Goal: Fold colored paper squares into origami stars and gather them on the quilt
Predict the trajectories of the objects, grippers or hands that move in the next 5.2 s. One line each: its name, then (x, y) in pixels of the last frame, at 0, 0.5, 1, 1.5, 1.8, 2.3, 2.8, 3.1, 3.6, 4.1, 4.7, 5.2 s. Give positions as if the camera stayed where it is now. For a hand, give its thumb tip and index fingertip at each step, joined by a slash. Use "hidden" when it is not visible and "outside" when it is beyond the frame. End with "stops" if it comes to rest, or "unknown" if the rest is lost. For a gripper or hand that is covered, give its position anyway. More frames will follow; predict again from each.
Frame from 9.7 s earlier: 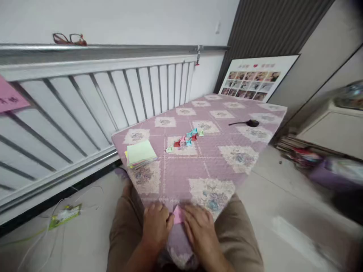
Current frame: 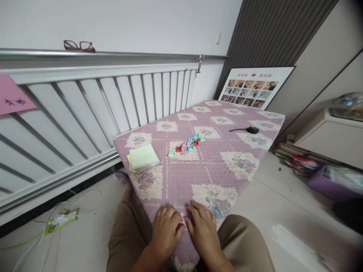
left hand: (180, 224)/(182, 223) (176, 225)/(180, 227) (173, 229)/(178, 225) (173, 226)/(177, 227) (174, 221)/(177, 226) (176, 222)/(174, 209) (174, 226)/(180, 212) (176, 223)/(182, 214) (176, 222)/(172, 210) (177, 222)/(180, 212) (176, 226)/(180, 210) (178, 220)/(176, 209)
right hand: (188, 217)/(186, 208) (185, 225)/(179, 220) (185, 227)/(180, 219) (184, 224)/(180, 222) (184, 223)/(180, 218) (185, 221)/(183, 227) (186, 223)/(181, 224) (188, 224)/(183, 225) (189, 226)/(184, 225) (188, 226)/(183, 225) (186, 223)/(181, 218) (187, 227)/(182, 223)

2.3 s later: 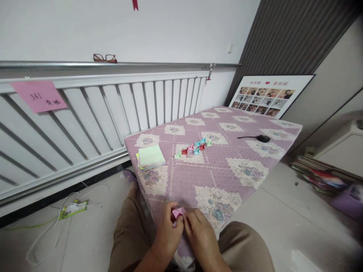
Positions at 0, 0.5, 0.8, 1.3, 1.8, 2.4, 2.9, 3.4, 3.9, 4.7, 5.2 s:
pink origami paper: (179, 214) (182, 216) (184, 216) (183, 216) (185, 217) (183, 215) (181, 219) (175, 217) (176, 227) (173, 220) (179, 224)
left hand: (178, 217)/(177, 205) (176, 219)/(182, 207) (177, 217)/(184, 209) (177, 216)/(175, 205) (178, 216)/(182, 208) (178, 220)/(182, 206) (180, 214)/(179, 205) (172, 223)/(180, 208) (177, 225)/(185, 219) (169, 223)/(180, 214) (174, 221)/(180, 214)
right hand: (186, 215)/(184, 222) (187, 218)/(182, 219) (188, 219)/(184, 219) (190, 220)/(185, 219) (188, 220)/(185, 219) (187, 218)/(183, 213) (188, 221)/(183, 218) (179, 226)/(175, 221) (183, 214)/(183, 220) (177, 227)/(176, 212) (184, 227)/(177, 220)

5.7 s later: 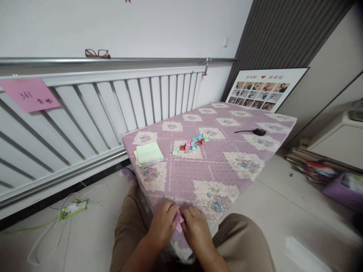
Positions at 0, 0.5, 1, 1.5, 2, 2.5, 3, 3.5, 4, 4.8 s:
left hand: (173, 218)/(180, 210) (169, 225)/(177, 223) (170, 227)/(179, 227) (172, 234)/(179, 224) (172, 243)/(180, 229) (172, 242)/(180, 229) (164, 240)/(173, 227) (174, 232)/(176, 228) (173, 229)/(175, 227) (169, 218)/(168, 223)
right hand: (187, 219)/(181, 216) (186, 221)/(177, 213) (187, 230)/(176, 216) (183, 229)/(178, 217) (175, 210)/(176, 193) (177, 202)/(176, 190) (182, 234)/(175, 223) (182, 235)/(176, 225) (181, 231)/(177, 227) (182, 217)/(186, 221)

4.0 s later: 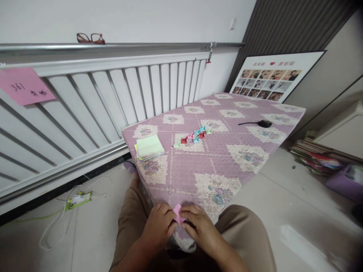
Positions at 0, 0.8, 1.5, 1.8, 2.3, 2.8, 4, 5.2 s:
left hand: (175, 221)/(177, 219) (170, 210)/(169, 215) (177, 213)/(181, 207) (177, 215)/(182, 210) (175, 217)/(178, 211) (174, 218)/(178, 211) (175, 207)/(177, 210) (176, 226)/(182, 216)
right hand: (183, 223)/(178, 219) (183, 209)/(187, 213) (184, 206)/(186, 210) (186, 208)/(183, 207) (184, 228)/(179, 207) (182, 219)/(179, 208) (187, 208)/(187, 212) (190, 221)/(182, 212)

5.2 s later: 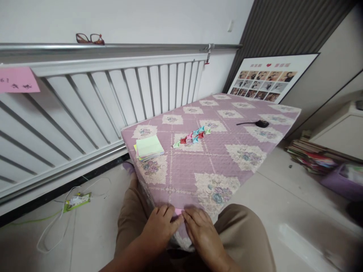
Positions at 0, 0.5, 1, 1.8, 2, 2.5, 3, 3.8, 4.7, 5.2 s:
left hand: (176, 225)/(182, 216) (175, 226)/(183, 216) (176, 214)/(179, 212) (179, 208)/(179, 209) (178, 205)/(179, 211) (179, 210)/(181, 210) (177, 209)/(180, 204) (176, 217)/(183, 211) (173, 209)/(177, 213) (176, 216)/(180, 211)
right hand: (190, 220)/(182, 211) (187, 218)/(181, 211) (186, 218)/(180, 212) (183, 219)/(181, 212) (185, 208)/(184, 213) (186, 206)/(186, 207) (183, 213)/(182, 213) (184, 214)/(181, 215) (185, 211)/(184, 214) (188, 218)/(181, 210)

